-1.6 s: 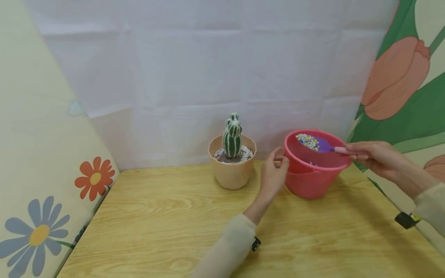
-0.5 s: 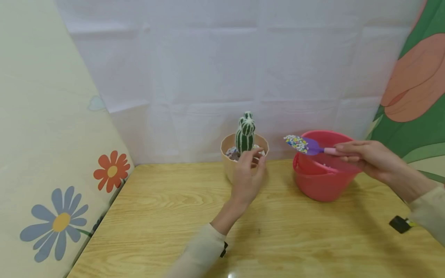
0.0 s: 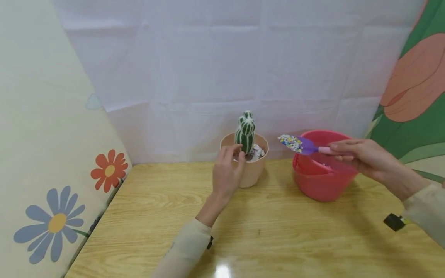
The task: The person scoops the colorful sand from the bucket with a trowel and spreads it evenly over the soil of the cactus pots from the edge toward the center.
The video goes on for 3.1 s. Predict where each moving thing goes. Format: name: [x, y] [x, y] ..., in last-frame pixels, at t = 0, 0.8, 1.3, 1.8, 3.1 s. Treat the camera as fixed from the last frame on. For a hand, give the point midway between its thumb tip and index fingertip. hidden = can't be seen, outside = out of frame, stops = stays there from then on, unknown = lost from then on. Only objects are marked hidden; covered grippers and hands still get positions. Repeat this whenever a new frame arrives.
purple trowel with pink handle: [313, 148] [300, 149] [295, 148] [287, 143] [272, 137]
left hand: [227, 150] [211, 145] stops
right hand: [313, 145] [300, 145] [292, 146] [282, 142] [265, 135]

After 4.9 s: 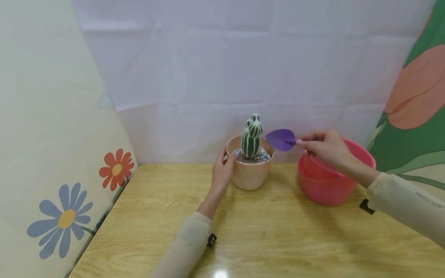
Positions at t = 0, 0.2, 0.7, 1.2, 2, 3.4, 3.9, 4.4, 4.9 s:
purple trowel with pink handle: [293, 141] [295, 142] [310, 145] [325, 145] [338, 152] [345, 150] stops
left hand: [216, 148] [215, 147] [211, 146] [220, 145] [243, 152] [286, 154] [291, 156] stops
right hand: [282, 143] [286, 143] [299, 147] [316, 146] [329, 155] [333, 153] stops

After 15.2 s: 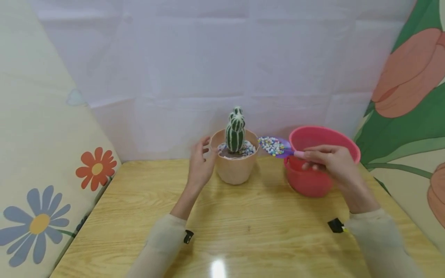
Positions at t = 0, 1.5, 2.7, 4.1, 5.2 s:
purple trowel with pink handle: [290, 152] [231, 156] [229, 154] [236, 150] [267, 150]
right hand: [286, 151] [230, 155] [227, 153] [234, 152] [267, 150]

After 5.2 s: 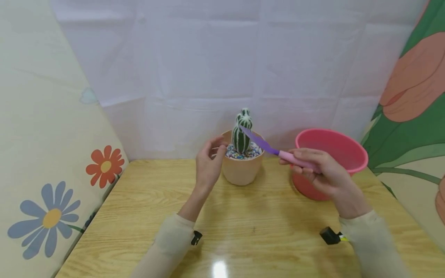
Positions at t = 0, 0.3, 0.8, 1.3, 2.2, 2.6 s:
purple trowel with pink handle: [274, 151] [297, 149] [338, 146] [344, 143] [344, 146] [341, 147]
left hand: [211, 141] [221, 146] [251, 161] [279, 163] [283, 151] [286, 150]
right hand: [275, 151] [297, 150] [334, 148] [338, 142] [333, 142] [328, 143]

